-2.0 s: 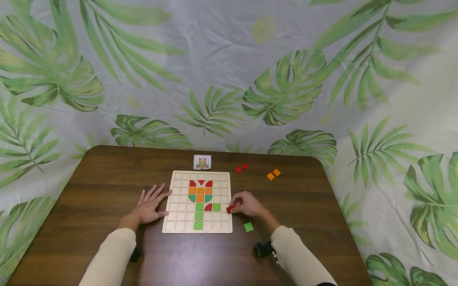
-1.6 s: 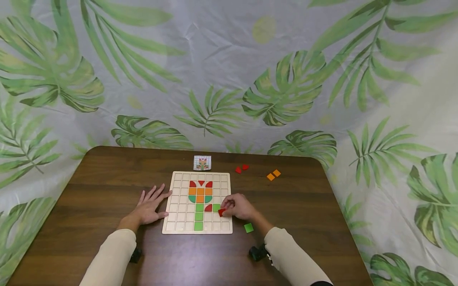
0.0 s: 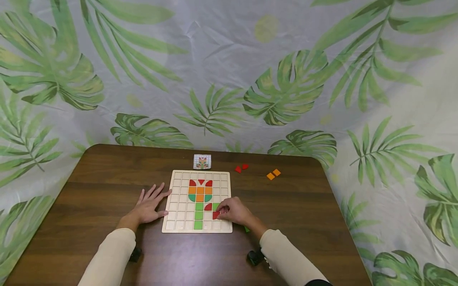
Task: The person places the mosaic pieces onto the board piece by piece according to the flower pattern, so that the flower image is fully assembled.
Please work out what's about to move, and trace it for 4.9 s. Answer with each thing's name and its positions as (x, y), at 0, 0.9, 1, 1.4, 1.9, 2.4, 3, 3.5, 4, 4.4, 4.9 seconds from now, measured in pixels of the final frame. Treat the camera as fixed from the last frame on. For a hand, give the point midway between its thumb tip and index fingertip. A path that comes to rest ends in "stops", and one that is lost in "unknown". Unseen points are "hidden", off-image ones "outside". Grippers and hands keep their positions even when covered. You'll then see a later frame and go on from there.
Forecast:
orange square tile: (270, 176) (270, 176) (270, 176) (270, 176) (270, 176) (271, 175) (270, 180) (259, 185) (243, 195) (229, 203) (215, 209)
right hand: (220, 214) (221, 213) (223, 211) (246, 189) (272, 178) (273, 176) (272, 180) (262, 185) (247, 194) (233, 201) (220, 208)

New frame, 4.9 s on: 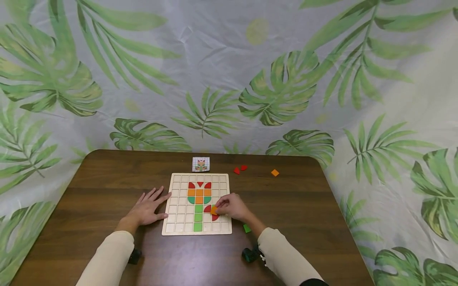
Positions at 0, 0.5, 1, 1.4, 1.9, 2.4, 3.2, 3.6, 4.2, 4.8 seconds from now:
orange square tile: (214, 210) (209, 212) (207, 215) stops
right hand: (219, 209) (214, 211) (211, 214) (210, 216) (210, 216) (210, 216) (223, 202) (246, 190) (278, 175) (277, 173)

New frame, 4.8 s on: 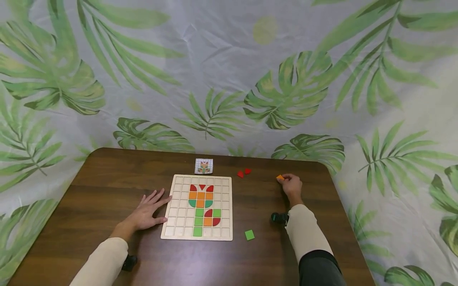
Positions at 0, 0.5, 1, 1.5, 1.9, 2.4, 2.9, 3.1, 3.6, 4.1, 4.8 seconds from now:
orange square tile: (281, 178) (277, 183) (266, 193) (240, 196) (221, 201) (201, 208) (191, 217) (190, 218) stops
right hand: (282, 177) (280, 182) (270, 192) (245, 194) (225, 198) (205, 206) (195, 213) (194, 215) (193, 217) stops

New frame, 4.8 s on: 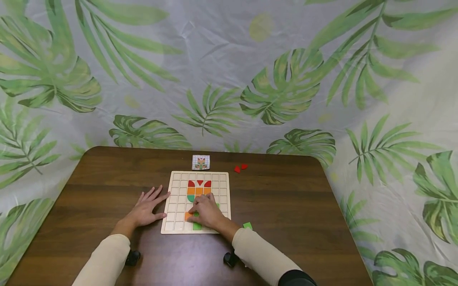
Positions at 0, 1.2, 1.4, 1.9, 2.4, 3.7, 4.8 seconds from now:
green square tile: (248, 226) (248, 226) (247, 227) (249, 226) (243, 221) (190, 203) (181, 207)
right hand: (192, 215) (247, 225) (249, 227) (250, 226) (246, 220) (195, 200) (186, 204)

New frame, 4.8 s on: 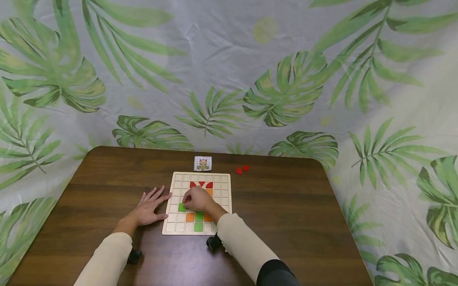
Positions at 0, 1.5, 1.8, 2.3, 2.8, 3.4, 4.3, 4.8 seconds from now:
red quarter-circle tile: (239, 171) (239, 171) (239, 171) (239, 170) (239, 171) (241, 174) (226, 191) (206, 199)
right hand: (187, 205) (219, 183) (236, 173) (241, 169) (240, 170) (241, 175) (227, 188) (207, 196)

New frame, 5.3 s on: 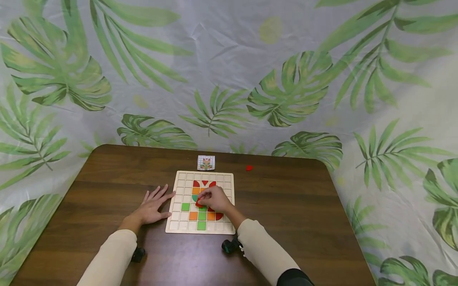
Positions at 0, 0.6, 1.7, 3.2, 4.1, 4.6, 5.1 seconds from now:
red quarter-circle tile: (249, 168) (249, 168) (249, 168) (249, 167) (251, 172) (245, 178) (232, 187)
right hand: (201, 200) (196, 202) (195, 205) (250, 167) (250, 174) (244, 180) (232, 188)

